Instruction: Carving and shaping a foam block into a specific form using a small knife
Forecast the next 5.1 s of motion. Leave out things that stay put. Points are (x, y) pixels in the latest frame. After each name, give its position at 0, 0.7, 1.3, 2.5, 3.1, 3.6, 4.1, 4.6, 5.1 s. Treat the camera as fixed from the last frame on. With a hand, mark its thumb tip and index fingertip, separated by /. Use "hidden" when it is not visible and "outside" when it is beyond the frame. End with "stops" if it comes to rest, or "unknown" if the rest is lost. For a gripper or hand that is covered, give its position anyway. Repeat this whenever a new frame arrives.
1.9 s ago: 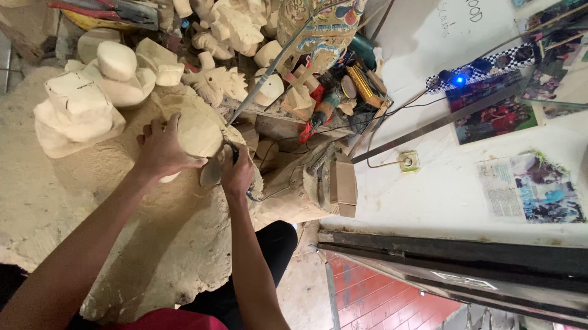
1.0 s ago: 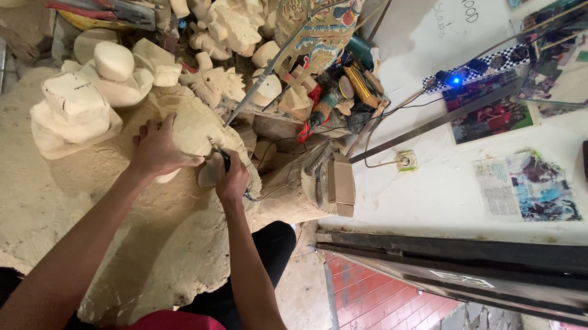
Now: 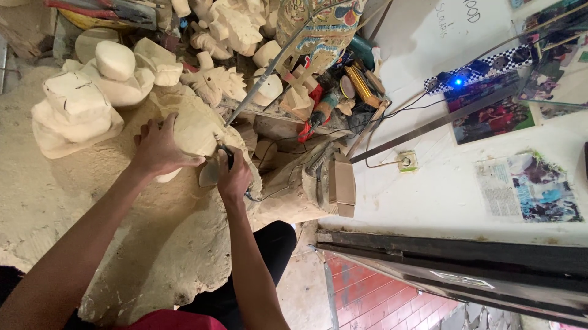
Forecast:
pale partly carved block: (190, 139) (189, 140) (188, 139) (205, 141) (192, 138) (195, 142) (195, 141) stops
black rotary carving tool: (229, 157) (220, 164) (230, 163) (243, 162) (229, 154) (234, 155) (237, 158) (230, 157) (229, 155)
left hand: (199, 162)/(176, 115) (204, 164)/(173, 111) (206, 164)/(166, 110) (218, 157)/(209, 116) (204, 154)/(196, 114) (208, 159)/(208, 121) (211, 155)/(211, 122) (207, 152)/(213, 121) (207, 149)/(211, 119)
right hand: (219, 150)/(227, 150) (210, 159)/(219, 156) (222, 156)/(227, 154) (238, 154)/(242, 153) (221, 147)/(225, 148) (230, 147)/(233, 148) (233, 150)/(237, 149) (227, 150)/(230, 148) (222, 151)/(228, 149)

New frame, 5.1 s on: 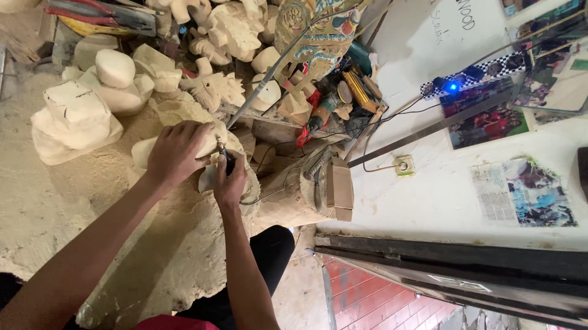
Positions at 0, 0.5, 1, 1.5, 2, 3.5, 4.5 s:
left hand: (206, 154)/(210, 124) (206, 155)/(210, 122) (206, 157)/(210, 125) (205, 155)/(208, 124) (199, 151)/(196, 114) (201, 153)/(202, 120) (206, 153)/(203, 121)

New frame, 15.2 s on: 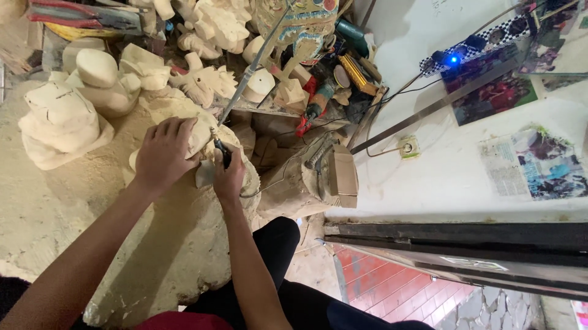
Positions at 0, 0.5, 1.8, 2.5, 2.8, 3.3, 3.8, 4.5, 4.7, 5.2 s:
black rotary carving tool: (224, 152) (225, 153) (223, 155) (214, 159) (217, 157) (220, 155) (217, 157) (212, 159) (210, 159) (225, 155)
left hand: (197, 152)/(193, 120) (199, 153)/(191, 120) (179, 157)/(187, 115) (184, 153)/(196, 118) (189, 158)/(192, 120) stops
right hand: (217, 148)/(223, 144) (213, 150)/(220, 148) (222, 147)/(218, 149) (211, 154)/(210, 158) (215, 153)/(213, 154) (218, 152)/(215, 153) (216, 154)/(212, 154) (211, 155)/(209, 157) (209, 157)/(208, 158) (223, 150)/(218, 154)

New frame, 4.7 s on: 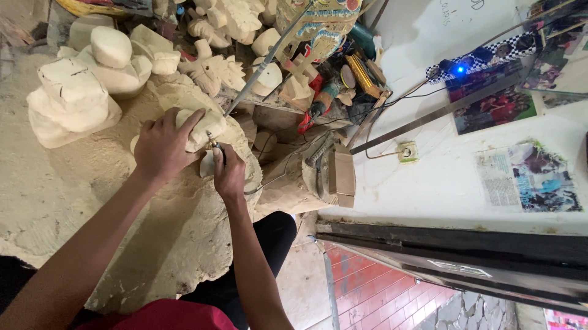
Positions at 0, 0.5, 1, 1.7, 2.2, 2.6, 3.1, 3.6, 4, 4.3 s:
black rotary carving tool: (218, 150) (232, 147) (237, 148) (232, 141) (230, 141) (224, 143) stops
right hand: (217, 148)/(215, 149) (230, 142)/(225, 145) (235, 141)/(233, 139) (226, 137)/(232, 132) (223, 137)/(230, 133) (217, 138)/(223, 133) (220, 140)/(225, 138) (217, 141)/(222, 141) (216, 144)/(222, 142) (221, 139)/(226, 139)

